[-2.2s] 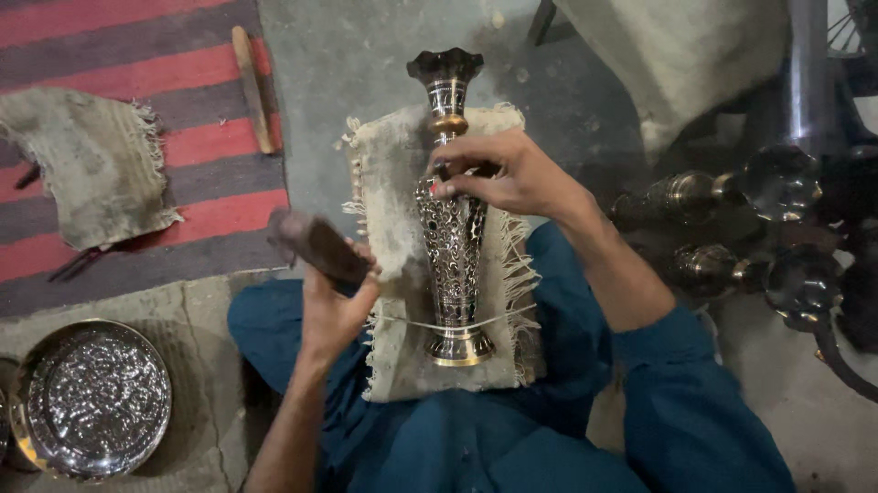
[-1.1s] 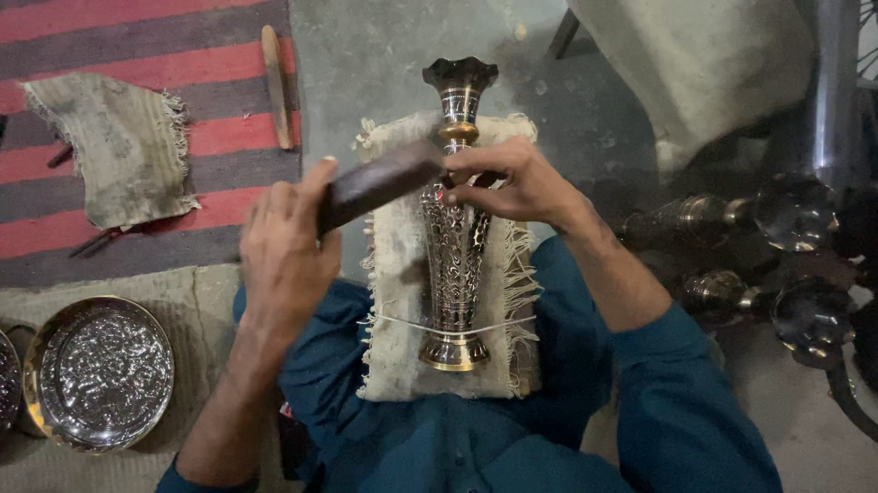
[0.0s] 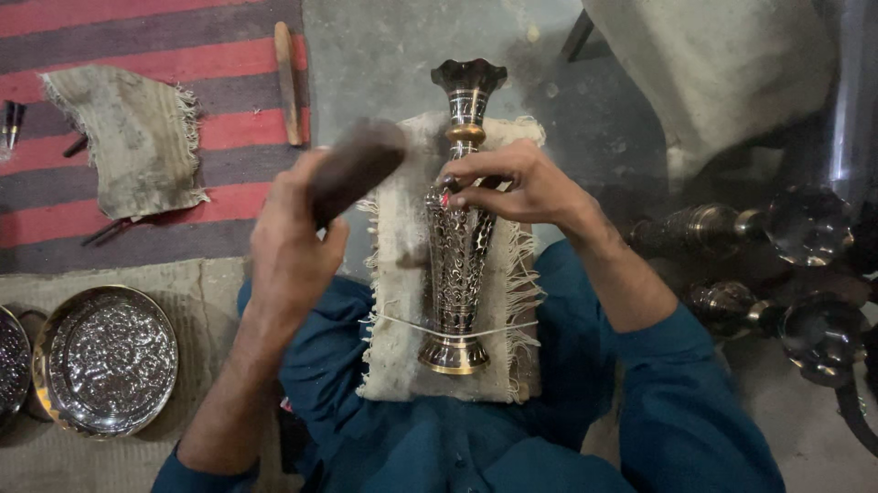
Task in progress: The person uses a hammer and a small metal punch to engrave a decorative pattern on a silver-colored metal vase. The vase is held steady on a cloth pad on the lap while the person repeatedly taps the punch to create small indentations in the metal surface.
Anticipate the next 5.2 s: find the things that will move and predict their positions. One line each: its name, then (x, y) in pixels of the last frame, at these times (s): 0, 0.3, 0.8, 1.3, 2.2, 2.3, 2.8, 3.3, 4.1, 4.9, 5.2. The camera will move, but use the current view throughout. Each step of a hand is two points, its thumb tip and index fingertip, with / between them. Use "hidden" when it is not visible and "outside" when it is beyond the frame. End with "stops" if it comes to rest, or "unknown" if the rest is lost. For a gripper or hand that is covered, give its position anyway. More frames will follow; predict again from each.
dark wooden mallet stick: (336, 185) (332, 194) (353, 183) (348, 210) (355, 311) (342, 317) (342, 317) (352, 312) (366, 168) (333, 140) (374, 139)
small metal punch: (451, 185) (453, 185) (454, 178) (446, 194) (526, 212) (534, 214) (575, 224) (521, 188) (507, 185) (500, 188) (501, 181)
left hand: (332, 209)/(323, 154) (322, 203)/(330, 151) (342, 217)/(336, 150) (332, 224)/(329, 168) (401, 312)/(399, 273) (462, 360)/(473, 342) (491, 373)/(501, 369) (387, 304)/(378, 275) (343, 205)/(377, 131) (358, 138)/(420, 96) (356, 131)/(415, 92)
right hand: (461, 200)/(444, 182) (460, 201)/(446, 188) (464, 192)/(446, 166) (460, 197)/(435, 188) (454, 230)/(486, 196) (502, 160)/(517, 153) (569, 219)/(570, 206) (507, 194)/(517, 180) (491, 193)/(507, 169) (486, 190)/(503, 166) (483, 188)/(498, 165)

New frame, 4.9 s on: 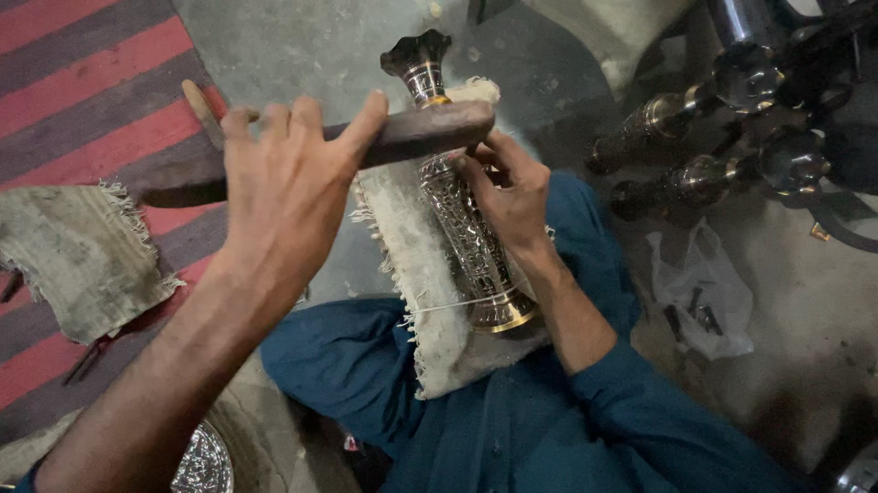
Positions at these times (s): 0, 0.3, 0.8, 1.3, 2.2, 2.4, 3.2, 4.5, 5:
dark wooden mallet stick: (318, 153) (357, 139) (310, 142) (358, 124) (303, 132) (359, 141) (336, 161) stops
small metal punch: (472, 152) (471, 145) (470, 151) (467, 146) (471, 142) (496, 144) (477, 162) stops
left hand: (330, 151)/(377, 87) (326, 144)/(371, 85) (324, 131)/(372, 80) (316, 129)/(368, 81) (319, 125)/(372, 67) (332, 183)/(349, 99) (336, 159)/(374, 103) (341, 168)/(362, 108) (331, 150)/(365, 103)
right hand: (460, 159)/(467, 131) (457, 158)/(463, 131) (457, 159)/(460, 139) (459, 159)/(459, 136) (462, 155)/(464, 132) (481, 152)/(483, 137) (466, 172)/(475, 146) (462, 171)/(468, 147) (462, 169)/(464, 148)

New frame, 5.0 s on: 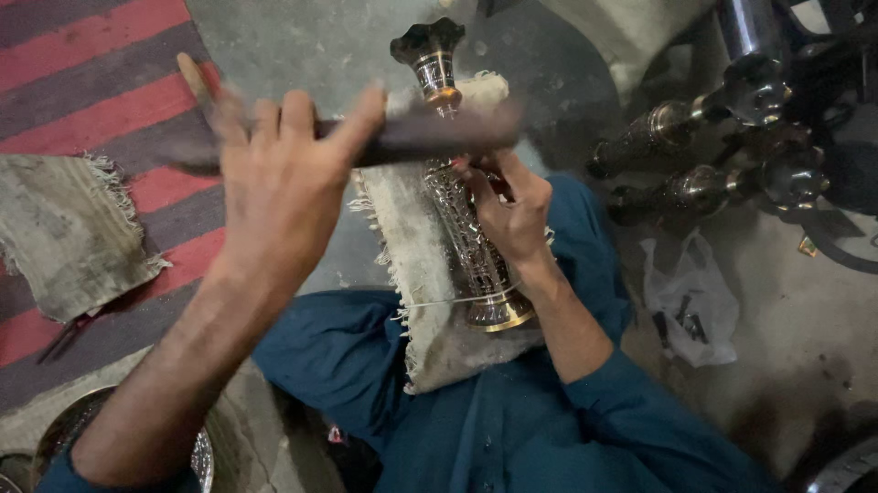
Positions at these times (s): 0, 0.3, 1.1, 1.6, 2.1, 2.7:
dark wooden mallet stick: (340, 142) (330, 135) (309, 136) (355, 257) (346, 275) (347, 208)
small metal punch: (476, 162) (474, 160) (474, 150) (506, 141) (437, 146) (430, 149)
left hand: (333, 137)/(371, 90) (327, 131)/(365, 81) (327, 135)/(372, 73) (364, 301)/(342, 265) (405, 286)/(372, 260) (346, 259)/(315, 201)
right hand: (465, 165)/(468, 144) (467, 168)/(470, 142) (472, 163)/(469, 146) (505, 150)/(507, 132) (448, 166)/(432, 134) (443, 165)/(422, 137)

